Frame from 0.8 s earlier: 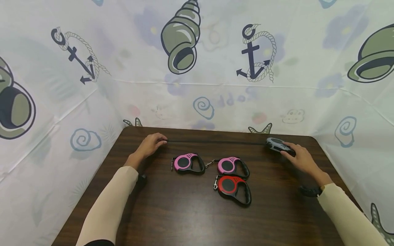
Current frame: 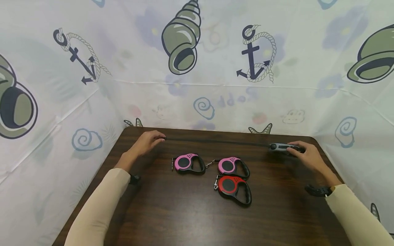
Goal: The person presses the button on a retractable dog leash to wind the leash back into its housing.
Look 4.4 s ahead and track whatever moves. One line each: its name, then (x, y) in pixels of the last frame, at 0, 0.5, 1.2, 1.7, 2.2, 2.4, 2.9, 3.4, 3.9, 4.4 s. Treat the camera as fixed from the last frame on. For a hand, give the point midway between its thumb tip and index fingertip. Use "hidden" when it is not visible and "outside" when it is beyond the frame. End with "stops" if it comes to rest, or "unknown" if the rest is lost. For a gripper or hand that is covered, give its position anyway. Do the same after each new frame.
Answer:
gray and black retractable dog leash: (285, 148) (288, 153) (291, 153) (291, 154) (291, 155) (290, 156) (287, 156) (282, 158) (278, 158) (272, 157)
right hand: (282, 147) (287, 147) (293, 145) (292, 147) (291, 148) (290, 149) (285, 152) (279, 153) (275, 152) (269, 152)

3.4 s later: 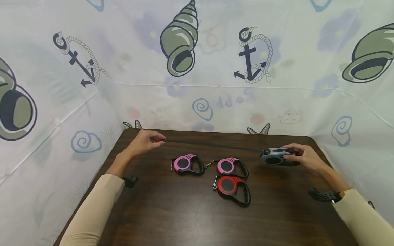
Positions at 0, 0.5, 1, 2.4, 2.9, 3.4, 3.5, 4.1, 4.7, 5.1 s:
gray and black retractable dog leash: (280, 157) (275, 157) (270, 156) (249, 155) (242, 155) (236, 154) (235, 154) (227, 156) (222, 157) (219, 158)
left hand: (159, 142) (161, 143) (165, 144) (180, 148) (187, 150) (192, 151) (194, 151) (198, 153) (198, 154) (196, 156)
right hand: (277, 152) (272, 152) (266, 151) (245, 151) (239, 150) (233, 149) (232, 150) (224, 151) (220, 152) (218, 153)

